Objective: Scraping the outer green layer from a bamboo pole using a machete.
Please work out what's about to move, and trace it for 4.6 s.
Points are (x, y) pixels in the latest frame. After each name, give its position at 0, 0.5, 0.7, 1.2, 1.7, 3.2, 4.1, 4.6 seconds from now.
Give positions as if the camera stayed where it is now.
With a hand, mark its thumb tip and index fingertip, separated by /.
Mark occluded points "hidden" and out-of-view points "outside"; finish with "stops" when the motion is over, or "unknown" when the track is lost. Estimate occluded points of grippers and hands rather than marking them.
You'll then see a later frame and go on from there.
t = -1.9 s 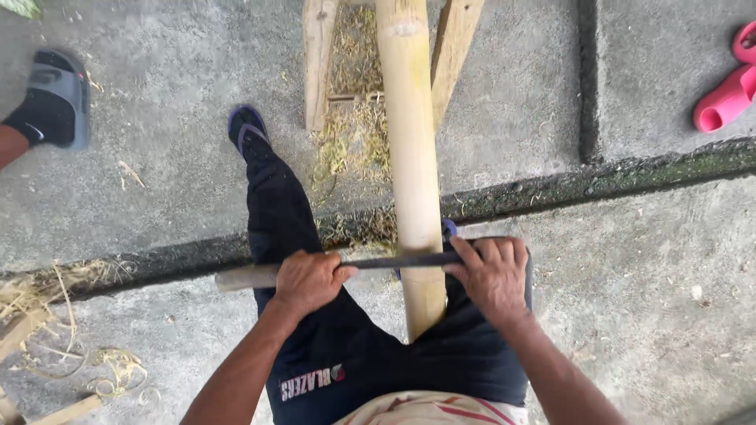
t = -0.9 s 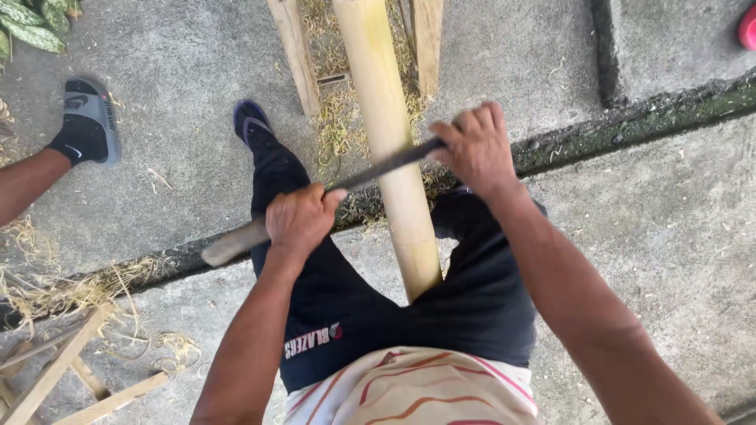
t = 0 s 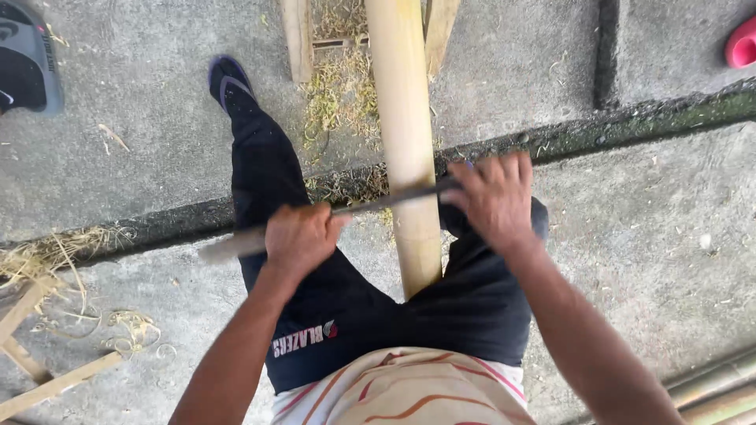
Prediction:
machete with wooden handle: (359, 208) (345, 172) (355, 227) (352, 178) (353, 215) (331, 241) (306, 249) (258, 273)
left hand: (350, 217)/(321, 231) (341, 179)/(310, 196) (350, 237)/(319, 251) (342, 191)/(311, 203) (342, 223)/(312, 233) (324, 247)/(294, 247) (295, 263)/(262, 267) (261, 299)/(269, 322)
right hand: (443, 196)/(454, 166) (429, 146)/(440, 113) (438, 215)/(448, 182) (433, 164)/(443, 132) (435, 201)/(441, 166) (425, 251)/(426, 222) (444, 240)/(459, 200) (457, 45)/(441, 53)

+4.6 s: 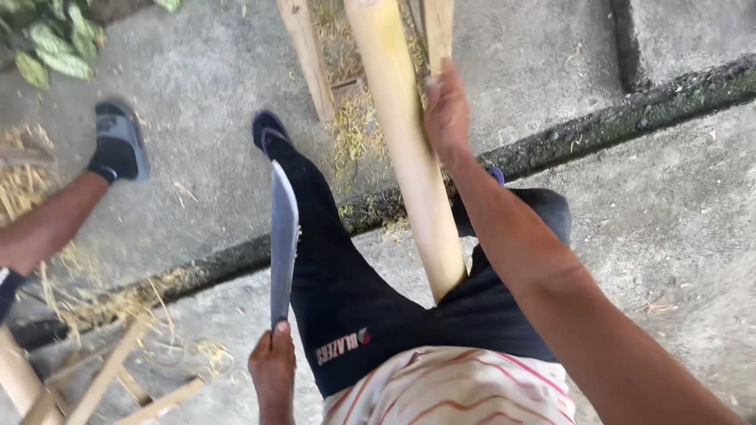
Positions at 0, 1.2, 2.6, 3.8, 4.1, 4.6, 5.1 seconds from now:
machete with wooden handle: (281, 295) (298, 261) (335, 243) (361, 249) (363, 255) (364, 249) (362, 236)
scraped pale bamboo pole: (393, 94) (393, 94) (389, 114) stops
left hand: (283, 319)/(291, 340) (301, 280)/(306, 298) (323, 259)/(309, 274) (348, 254)/(328, 263) (355, 257)/(333, 264) stops
right hand: (446, 75)/(437, 84) (378, 256)/(385, 229) (417, 244)/(416, 206) (431, 219)/(438, 192) (435, 220)/(442, 194) (433, 223)/(440, 196) (434, 216)/(446, 191)

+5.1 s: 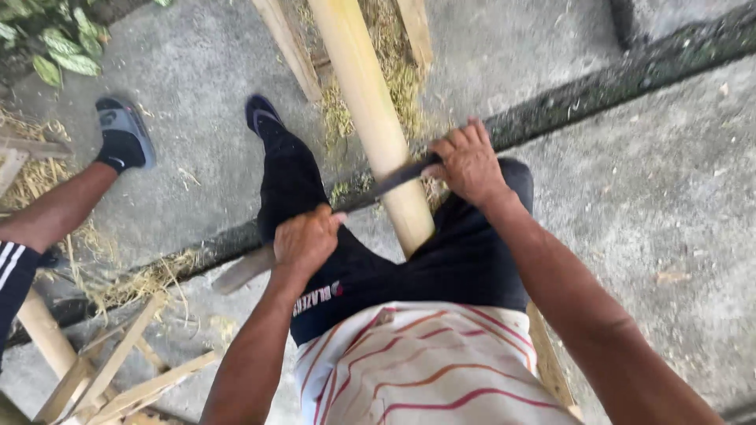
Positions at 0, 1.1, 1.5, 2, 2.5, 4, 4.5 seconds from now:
machete with wooden handle: (352, 204) (356, 208) (353, 208) (353, 198) (355, 205) (299, 228) (312, 225)
scraped pale bamboo pole: (357, 73) (357, 73) (357, 73) (357, 73) (357, 73) (357, 56) (354, 18)
left hand: (345, 224)/(327, 234) (348, 224)/(331, 231) (346, 216)/(330, 225) (345, 217)/(330, 226) (345, 220)/(330, 225) (300, 246)/(303, 266) (312, 246)/(313, 266)
right hand: (425, 179)/(436, 152) (429, 182)/(438, 158) (431, 192)/(440, 165) (424, 191)/(435, 167) (426, 193)/(437, 165) (398, 217)/(418, 168) (394, 193)/(432, 153)

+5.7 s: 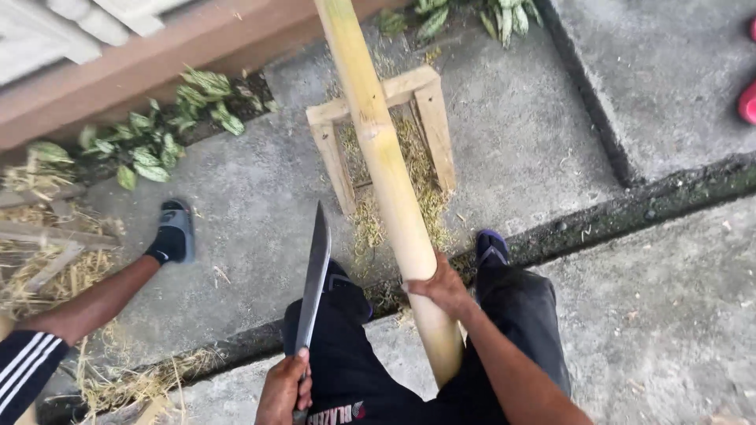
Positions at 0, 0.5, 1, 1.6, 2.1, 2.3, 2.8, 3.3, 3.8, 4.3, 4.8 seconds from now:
machete with wooden handle: (306, 331) (311, 341) (315, 350) (289, 359) (313, 352) (317, 352) (317, 336) (315, 335) stops
scraped pale bamboo pole: (379, 148) (346, 139) (338, 153) (348, 159) (362, 161) (364, 160) (355, 149) (358, 162) stops
right hand: (404, 287)/(429, 250) (367, 277)/(405, 235) (358, 281)/(387, 244) (388, 312)/(409, 287) (397, 307)/(420, 286) (402, 299)/(427, 266) (354, 215)/(389, 181) (325, 121)/(350, 94) (360, 272)/(372, 258) (398, 295)/(384, 277) (388, 293)/(369, 266)

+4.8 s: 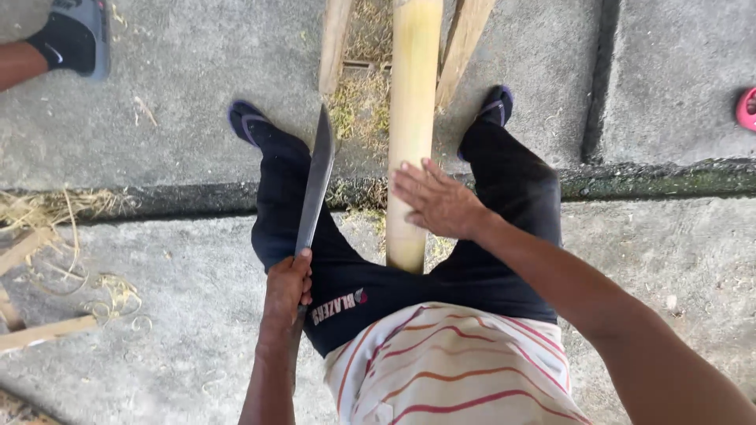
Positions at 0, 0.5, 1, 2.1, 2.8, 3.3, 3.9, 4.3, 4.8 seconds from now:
machete with wooden handle: (306, 233) (304, 230) (305, 230) (370, 43) (377, 35) (371, 123) (364, 64) (364, 109) (363, 102)
left hand: (307, 248)/(307, 272) (306, 244)/(307, 270) (307, 245)/(306, 270) (362, 45)/(337, 65) (366, 46)/(341, 62) (363, 132)/(335, 147) (354, 75)/(328, 92) (356, 116)/(329, 133) (352, 113)/(324, 131)
right hand: (405, 219)/(391, 184) (417, 237)/(399, 209) (431, 212)/(409, 186) (456, 39)/(465, 34) (456, 28)/(471, 8) (438, 115)/(458, 91) (426, 43)/(445, 28) (429, 98)/(451, 76) (425, 86)/(449, 70)

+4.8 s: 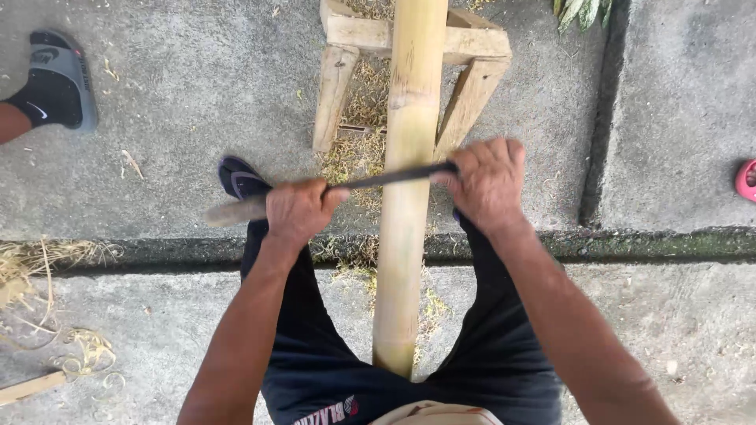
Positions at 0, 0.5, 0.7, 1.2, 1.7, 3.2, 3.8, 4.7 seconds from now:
machete with wooden handle: (360, 183) (366, 114) (363, 145) (365, 174) (365, 148) (360, 132) (358, 143) (362, 125)
left hand: (348, 191)/(317, 206) (356, 127)/(324, 140) (354, 154)/(323, 170) (349, 182)/(323, 193) (353, 164)/(322, 180) (349, 152)/(332, 165) (345, 157)/(326, 173) (346, 136)/(316, 143)
right hand: (428, 176)/(455, 160) (442, 108)/(472, 81) (440, 136)/(466, 117) (433, 168)/(458, 146) (440, 144)/(467, 128) (421, 114)/(448, 88) (416, 123)/(436, 104) (433, 121)/(465, 94)

